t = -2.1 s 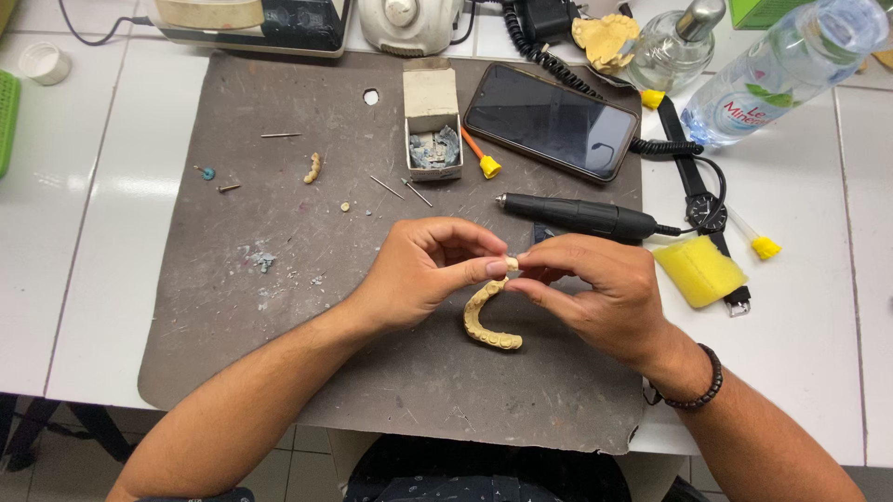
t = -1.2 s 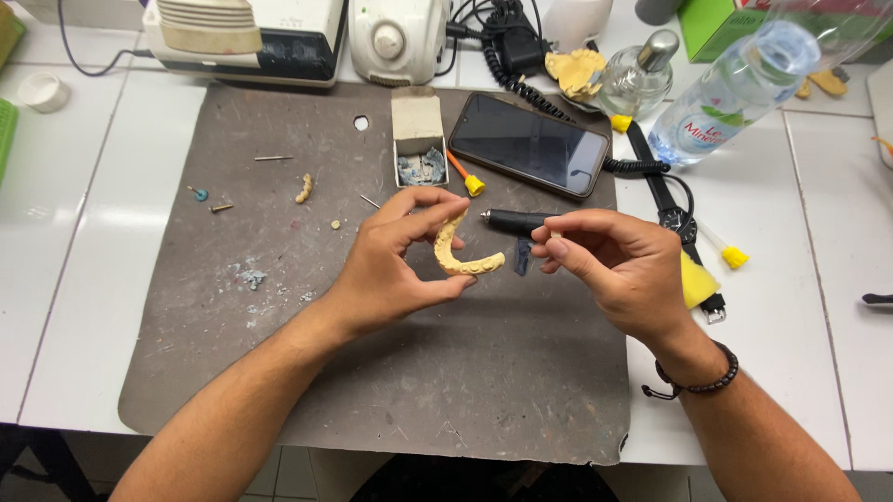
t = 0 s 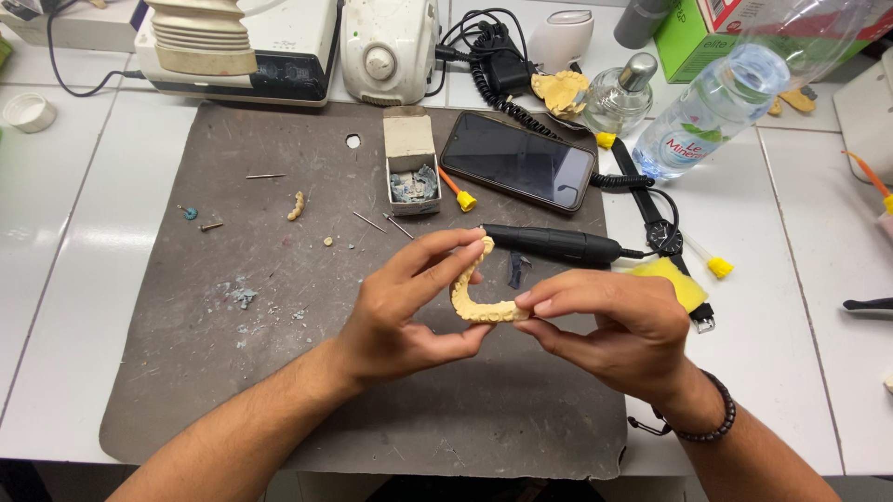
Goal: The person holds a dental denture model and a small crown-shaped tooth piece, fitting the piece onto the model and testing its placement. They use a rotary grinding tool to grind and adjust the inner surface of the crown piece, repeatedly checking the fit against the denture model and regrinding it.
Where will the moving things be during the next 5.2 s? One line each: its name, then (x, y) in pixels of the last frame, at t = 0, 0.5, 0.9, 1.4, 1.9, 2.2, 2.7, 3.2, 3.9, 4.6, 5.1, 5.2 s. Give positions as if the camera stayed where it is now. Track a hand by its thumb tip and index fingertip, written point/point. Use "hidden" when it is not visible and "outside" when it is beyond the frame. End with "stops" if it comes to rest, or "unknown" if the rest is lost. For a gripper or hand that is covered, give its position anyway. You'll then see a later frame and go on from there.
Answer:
yellow horseshoe-shaped dental model: (470, 303) (473, 311) (474, 311) (475, 314) (473, 313) (475, 311) (500, 311) (500, 314) (499, 307) (481, 292) (504, 317) (504, 316)
larger ivory tooth crown: (522, 311) (531, 317) (534, 315) (503, 333) (505, 329) (502, 318) hidden hidden hidden (513, 318) stops
left hand: (483, 325)/(487, 243) (488, 334)/(490, 251) (489, 335)/(491, 252) (491, 340)/(495, 259) (493, 343)/(488, 254) (495, 342)/(485, 250) (486, 340)/(502, 303) (487, 354)/(497, 300) (491, 345)/(504, 308) (488, 337)/(497, 308) (501, 351)/(493, 287) (498, 344)/(485, 293)
right hand: (525, 328)/(539, 301) (526, 329)/(541, 302) (537, 329)/(548, 303) (511, 350)/(514, 331) (512, 339)/(515, 314) (525, 335)/(524, 295) (535, 332)/(533, 297) (536, 331)/(533, 297) (534, 329)/(534, 297) (524, 336)/(529, 308) (547, 331)/(548, 301) (546, 331)/(549, 303)

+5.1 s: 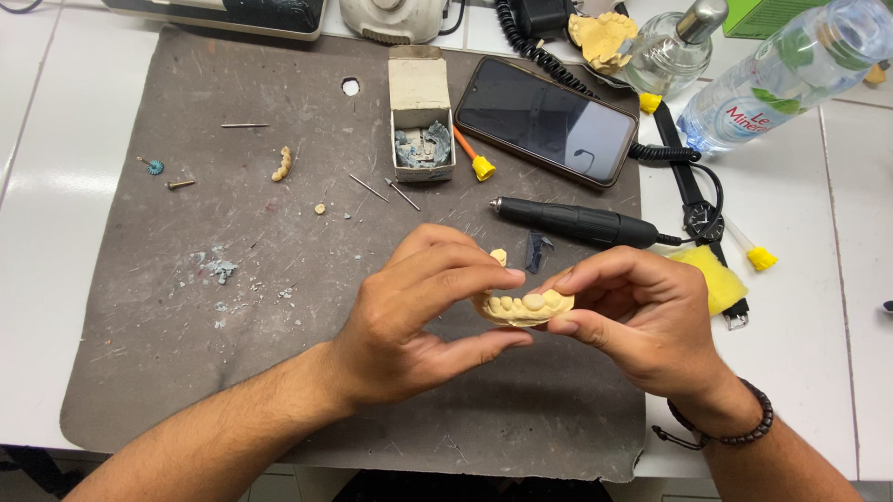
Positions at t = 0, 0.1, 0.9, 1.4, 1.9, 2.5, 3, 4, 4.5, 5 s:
yellow horseshoe-shaped dental model: (519, 304) (520, 304) (507, 276) (513, 305) (504, 355) (502, 332) (539, 346) (528, 369) (536, 314) (533, 304)
larger ivory tooth crown: (533, 301) (534, 301) hidden hidden hidden hidden (504, 369) (495, 389) (510, 365) (526, 341)
left hand: (515, 344)/(514, 276) (512, 336)/(504, 282) (500, 311)/(501, 233) (505, 320)/(515, 249) (510, 367)/(507, 307) (505, 355)/(510, 280) (493, 363)/(542, 304) (490, 380)/(561, 332) (509, 362)/(534, 333) (511, 359)/(529, 325)
right hand: (563, 318)/(566, 285) (562, 319)/(568, 288) (548, 318)/(561, 303) (540, 325)/(551, 303) (551, 367)/(543, 339) (560, 380)/(560, 351) (540, 407)/(560, 397) (536, 433)/(601, 386) (535, 396)/(611, 273) (535, 357)/(571, 240)

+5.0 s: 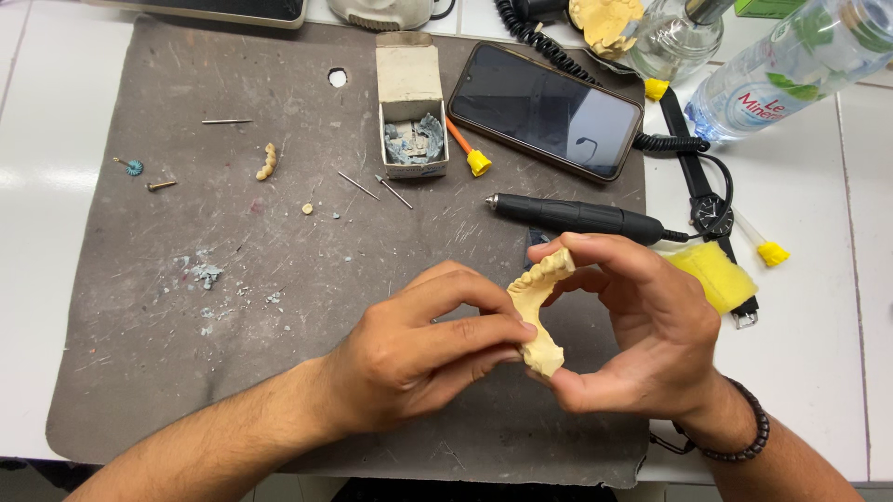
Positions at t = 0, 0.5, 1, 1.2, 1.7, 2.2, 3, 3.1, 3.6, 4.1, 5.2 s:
yellow horseshoe-shaped dental model: (532, 305) (537, 302) (562, 369) (557, 371) (546, 335) (532, 319) (514, 297) stops
larger ivory tooth crown: (523, 346) (500, 313) (486, 288) (491, 291) (493, 299) (502, 315) (525, 336) (529, 339) (528, 336) (527, 328) hidden
left hand: (509, 364)/(526, 330) (489, 334)/(502, 300) (464, 290)/(492, 293) (468, 293)/(493, 299) (471, 300)/(503, 302) (492, 325)/(514, 319) (514, 359)/(526, 324) (513, 371)/(527, 333) (512, 355)/(533, 325) (506, 345)/(518, 319) (495, 337)/(503, 304)
right hand: (534, 359)/(570, 239) (555, 367)/(585, 228) (628, 427)/(576, 257) (618, 433)/(569, 259) (602, 383)/(562, 235) (573, 363)/(539, 236) (542, 355)/(531, 230) (546, 360)/(532, 231) (542, 353)/(530, 227) (539, 353)/(537, 221) (526, 327)/(514, 243)

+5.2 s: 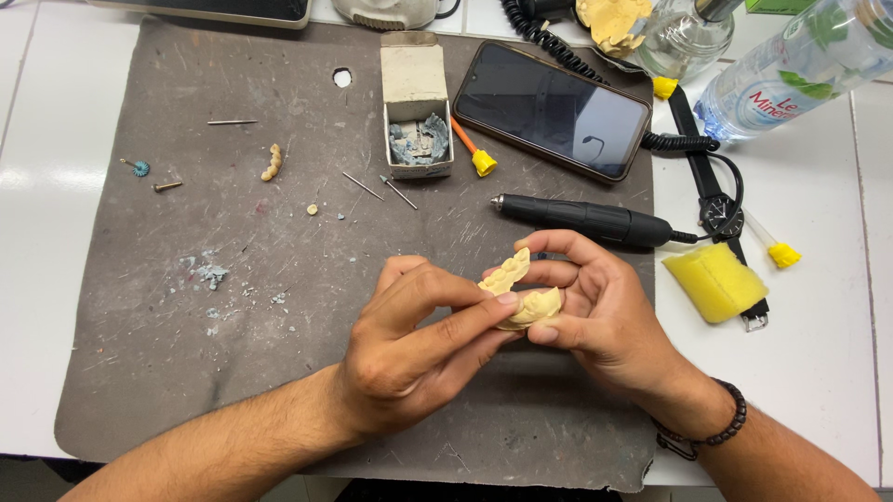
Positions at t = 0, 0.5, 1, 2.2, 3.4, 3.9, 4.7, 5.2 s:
yellow horseshoe-shaped dental model: (522, 296) (510, 303) (523, 308) (535, 248) (507, 308) (514, 307) (507, 296) (511, 293)
larger ivory tooth crown: hidden (538, 333) hidden hidden hidden hidden (514, 325) (525, 303)
small ivory tooth crown: (311, 209) (311, 209) (311, 209) hidden (482, 303) (496, 304) hidden hidden
left hand: (500, 338)/(508, 305) (500, 341)/(481, 236) (504, 351)/(537, 329) (320, 203)/(323, 189) (467, 315)/(472, 299) (479, 316)/(494, 295) (489, 347)/(492, 332) (470, 303)/(492, 278)
right hand: (531, 328)/(519, 243) (555, 358)/(548, 225) (552, 338)/(562, 296) (540, 280)/(545, 230) (531, 338)/(528, 305) (524, 335)/(525, 302) (517, 339)/(533, 316) (530, 321)/(540, 292)

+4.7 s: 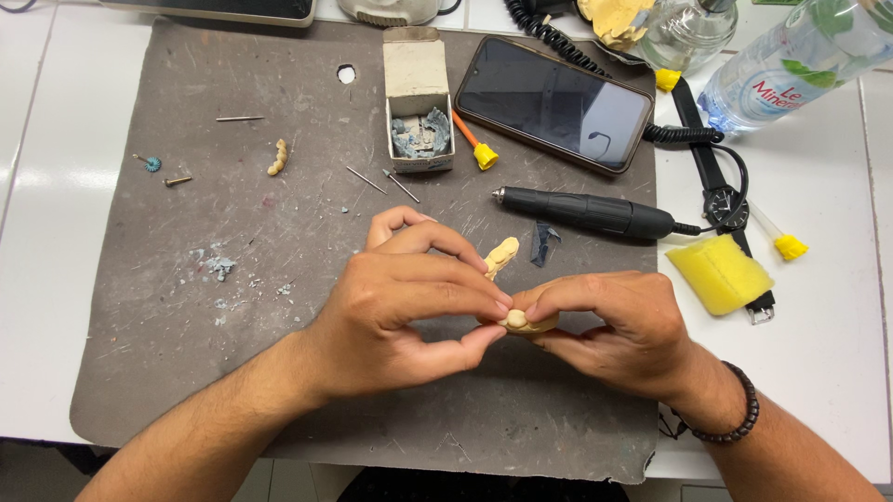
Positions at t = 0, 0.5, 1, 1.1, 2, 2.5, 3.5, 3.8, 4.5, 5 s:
yellow horseshoe-shaped dental model: (511, 290) (515, 288) (503, 289) (507, 294) (509, 286) (501, 283) (519, 320) (524, 332) stops
larger ivory tooth crown: (516, 318) (527, 296) (514, 302) (512, 304) (514, 312) (502, 312) hidden hidden hidden hidden
black rotary grinding handpiece: (587, 212) (587, 212) (587, 212) (587, 212) (587, 212) (587, 212) (550, 199) (582, 162) (588, 141) (605, 138)
left hand: (491, 338)/(493, 322) (472, 295)/(493, 269) (483, 303)/(493, 283) (483, 307)/(495, 285) (487, 327)/(497, 312) (477, 325)/(481, 311) (587, 212)/(576, 179) (635, 114)/(628, 167) (622, 107)/(589, 156) (589, 83)/(617, 109)
right hand: (519, 332)/(535, 309) (533, 315)/(542, 285) (524, 321)/(535, 293) (521, 323)/(532, 294) (522, 329)/(529, 300) (510, 327)/(517, 305) (547, 215)/(570, 187) (558, 196)/(558, 187) (572, 180)/(557, 196) (605, 150)/(577, 191)

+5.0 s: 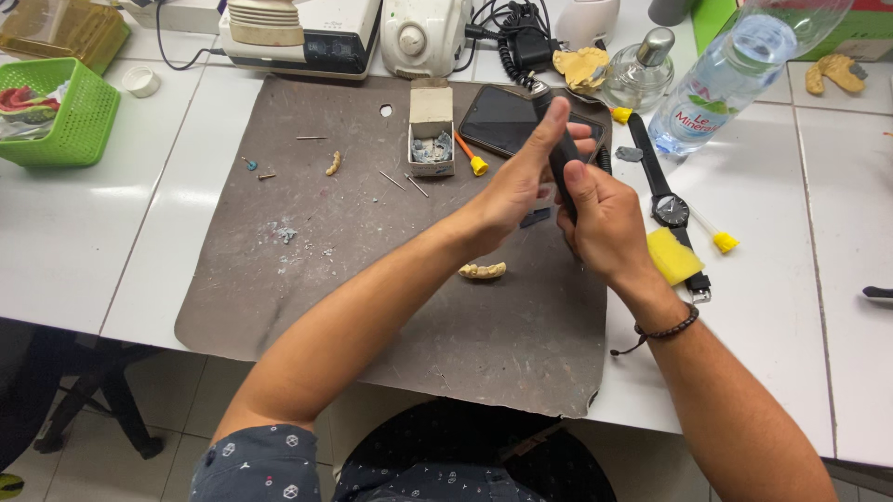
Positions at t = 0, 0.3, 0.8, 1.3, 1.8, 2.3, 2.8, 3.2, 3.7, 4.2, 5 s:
black rotary grinding handpiece: (561, 151) (526, 171) (528, 191) (528, 175) (517, 195) (518, 194) (528, 178) (510, 202) (512, 200) (555, 170) (535, 184)
thin metal grinding bur: (416, 184) (416, 184) (416, 184) (416, 184) (416, 184) (416, 184) (416, 184) (416, 184) (416, 184) (438, 164) (484, 121)
left hand: (554, 115)/(586, 138) (526, 142)/(536, 141) (580, 164)/(584, 213) (550, 142)/(561, 169) (560, 161)/(581, 208) (558, 166)/(564, 214) (555, 151)/(570, 158) (546, 169)/(559, 211) (540, 172)/(570, 197) (475, 199)/(476, 193) (466, 111)/(477, 110)
right hand: (576, 167)/(562, 204) (527, 203)/(535, 202) (559, 201)/(530, 225) (529, 204)/(542, 185) (544, 213)/(521, 226) (545, 217)/(527, 242) (544, 199)/(534, 229) (540, 211)/(516, 228) (548, 207)/(526, 262) (579, 177)/(557, 227) (546, 198)/(549, 233)

